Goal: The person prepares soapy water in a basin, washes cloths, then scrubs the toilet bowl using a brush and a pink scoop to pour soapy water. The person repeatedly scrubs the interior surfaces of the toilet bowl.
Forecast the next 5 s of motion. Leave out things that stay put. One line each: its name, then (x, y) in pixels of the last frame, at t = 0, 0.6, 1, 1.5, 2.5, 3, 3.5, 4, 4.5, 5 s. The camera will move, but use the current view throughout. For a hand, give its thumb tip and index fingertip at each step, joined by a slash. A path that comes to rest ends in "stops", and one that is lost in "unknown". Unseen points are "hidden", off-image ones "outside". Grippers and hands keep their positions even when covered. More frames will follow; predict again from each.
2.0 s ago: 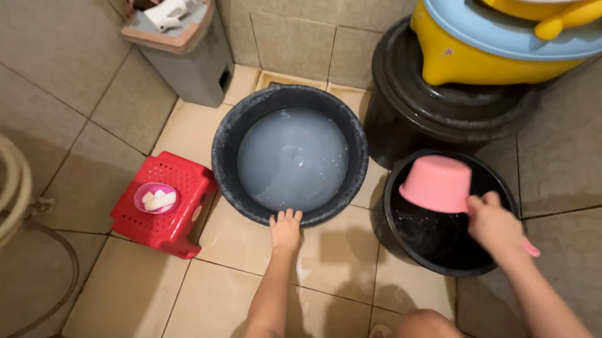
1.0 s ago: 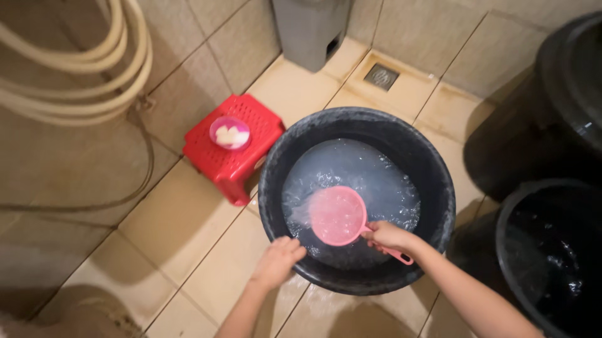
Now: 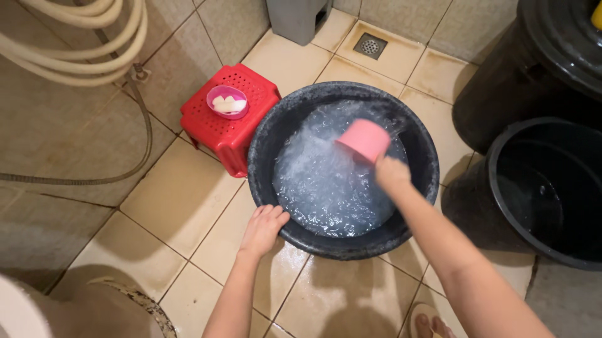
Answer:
pink plastic water scoop: (365, 141) (345, 133) (354, 93) (331, 164) (381, 162) (354, 158) (339, 116) (349, 173) (346, 140) (346, 128)
red plastic stool: (230, 115) (230, 115) (230, 115) (230, 115) (230, 115) (230, 115) (230, 115) (230, 115) (230, 115) (215, 97)
pink soap dish with soap pieces: (227, 101) (227, 101) (227, 101) (227, 101) (227, 101) (227, 101) (227, 101) (224, 109) (174, 195) (163, 203)
left hand: (276, 229)/(286, 220) (293, 187)/(290, 174) (297, 168)/(293, 158) (279, 179)/(279, 173) (286, 180)/(286, 173) (290, 177)/(290, 171) (265, 174)/(261, 162) (238, 129)/(230, 126) (182, 209)/(173, 206) (219, 119)/(195, 119)
right hand: (383, 168)/(386, 151) (380, 169)/(378, 148) (400, 124)/(386, 103) (353, 184)/(350, 182) (405, 188)/(402, 177) (387, 189)/(381, 182) (389, 148)/(377, 128) (372, 198)/(367, 195) (377, 180)/(376, 157) (387, 161)/(374, 142)

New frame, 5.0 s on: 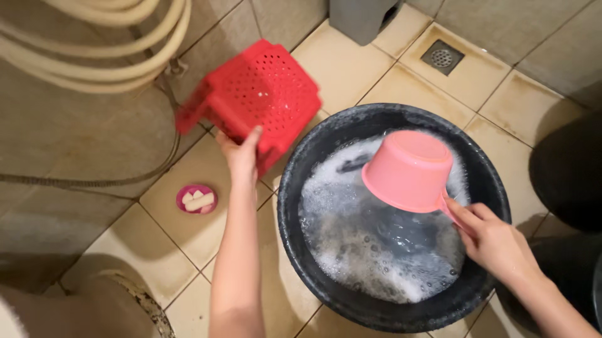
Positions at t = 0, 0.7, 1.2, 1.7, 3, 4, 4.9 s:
pink plastic water scoop: (409, 172) (392, 197) (404, 173) (461, 141) (493, 159) (444, 189) (379, 177)
wide black plastic basin: (394, 218) (394, 218) (394, 218) (394, 218) (420, 205) (374, 256) (309, 296)
red plastic stool: (256, 103) (132, 242) outside hidden hidden hidden outside
left hand: (256, 128)/(228, 121) (222, 324)/(177, 290) outside outside (375, 288)/(350, 264) (299, 264)/(298, 247) outside
right hand: (456, 227)/(444, 200) (433, 225)/(428, 229) (456, 216)/(443, 211) (512, 211)/(508, 178) (507, 235)/(510, 205) (523, 308)/(516, 257) (414, 234)/(410, 211)

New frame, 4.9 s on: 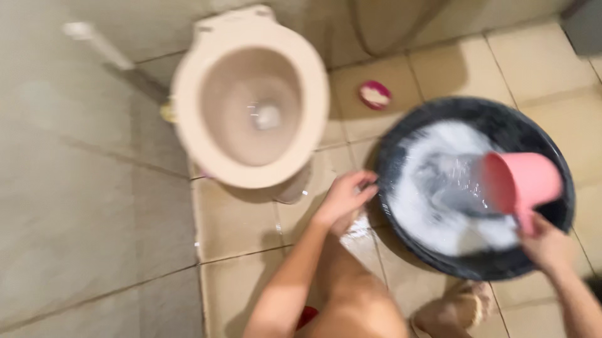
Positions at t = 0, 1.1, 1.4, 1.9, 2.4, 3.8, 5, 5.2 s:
pink plastic water scoop: (520, 184) (531, 152) (499, 198) (476, 213) (499, 203) (408, 121) (257, 17) (229, 36)
pink and yellow scrub brush: (209, 176) (209, 176) (209, 176) (235, 203) (254, 223) (321, 158) (215, 77) (212, 103)
left hand: (372, 191)/(371, 179) (151, 31)/(137, 26) (196, 93)/(183, 83) (245, 158)/(238, 157) (261, 205)/(250, 202) (317, 175)/(316, 148) (224, 83)/(211, 70) (215, 107)/(205, 88)
right hand: (516, 227)/(520, 217) (524, 187)/(517, 190) (484, 212)/(492, 212) (476, 240)/(468, 243) (500, 250)/(491, 252) (428, 183)/(421, 177) (299, 66)/(303, 61) (273, 82)/(275, 79)

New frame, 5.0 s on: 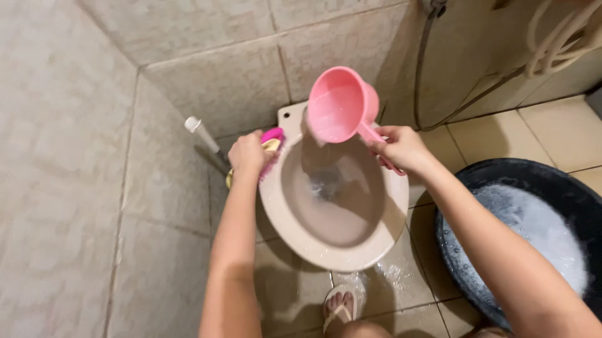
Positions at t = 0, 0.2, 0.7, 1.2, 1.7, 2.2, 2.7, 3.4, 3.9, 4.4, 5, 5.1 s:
pink plastic water scoop: (341, 105) (316, 126) (359, 157) (430, 114) (524, 186) (519, 241) stops
pink soap dish with soap pieces: (420, 156) (420, 156) (420, 156) (420, 156) (420, 156) (417, 159) (501, 125) outside hidden hidden hidden hidden
pink and yellow scrub brush: (268, 148) (268, 175) (338, 219) (400, 167) (362, 111) (371, 111) (375, 117) (402, 187) (359, 103) (353, 101) (384, 103) (343, 93)
left hand: (279, 155)/(264, 142) (274, 180)/(262, 161) (340, 233)/(338, 208) (401, 174)/(396, 155) (372, 120)/(358, 106) (380, 118)/(364, 107) (388, 124)/(375, 111) (408, 196)/(403, 177) (366, 117)/(356, 111) (359, 106)/(353, 99) (384, 107)/(378, 100) (357, 96)/(346, 96)
right hand: (372, 144)/(370, 136) (349, 160)/(345, 155) (396, 193)/(394, 178) (463, 179)/(459, 154) (483, 193)/(505, 183) (403, 176)/(405, 169) (502, 161)/(495, 150) outside (445, 154)/(454, 137) (400, 162)/(419, 153) (398, 157)/(417, 143) (398, 157)/(418, 142)

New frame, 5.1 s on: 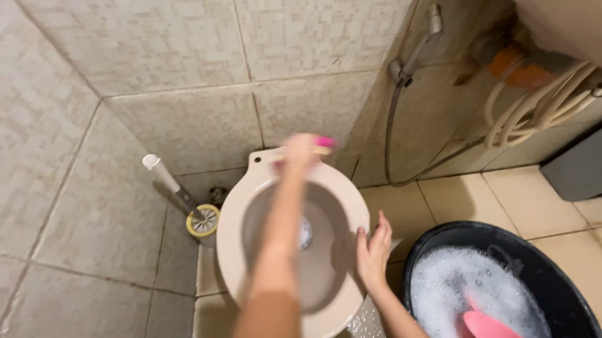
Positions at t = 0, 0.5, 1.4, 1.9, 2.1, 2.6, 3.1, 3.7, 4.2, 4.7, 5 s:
pink and yellow scrub brush: (311, 150) (308, 138) (229, 204) (365, 180) (305, 152) (256, 281) (214, 223) (267, 147) (287, 144) (251, 272) (238, 153)
left hand: (325, 155)/(315, 153) (314, 149)/(309, 138) (238, 208)/(229, 195) (364, 179)/(363, 174) (322, 159)/(312, 156) (272, 300)/(268, 278) (226, 229)/(212, 221) (285, 150)/(281, 149) (304, 144)/(297, 144) (256, 280)/(249, 265) (252, 153)/(241, 150)
right hand: (363, 228)/(384, 211) (358, 230)/(375, 212) (340, 231)/(361, 207) (377, 229)/(397, 210) (408, 232)/(421, 216) (402, 251)/(406, 238) (350, 243)/(373, 225) (348, 231)/(371, 208) (365, 232)/(385, 215) (403, 212)/(414, 201) (355, 232)/(375, 217)

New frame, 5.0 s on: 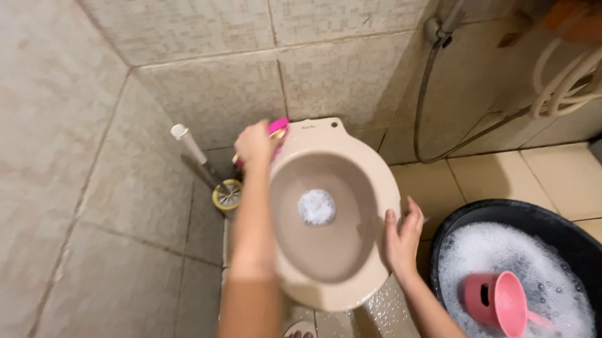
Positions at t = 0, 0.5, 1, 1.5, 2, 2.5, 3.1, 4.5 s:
pink and yellow scrub brush: (269, 136) (367, 293) (324, 133) (285, 261) (363, 140) (376, 213) (352, 211) (256, 218)
left hand: (282, 136)/(271, 133) (369, 302)/(370, 280) (337, 130)/(332, 138) (292, 273)/(280, 257) (369, 139)/(366, 144) (380, 218)/(371, 204) (350, 205)/(351, 206) (283, 245)/(286, 230)
right hand: (388, 214)/(409, 199) (485, 200)/(499, 182) (391, 224)/(416, 201) (413, 214)/(434, 193) (405, 223)/(427, 200) (423, 223)/(429, 197) (407, 218)/(419, 206) (387, 222)/(417, 204)

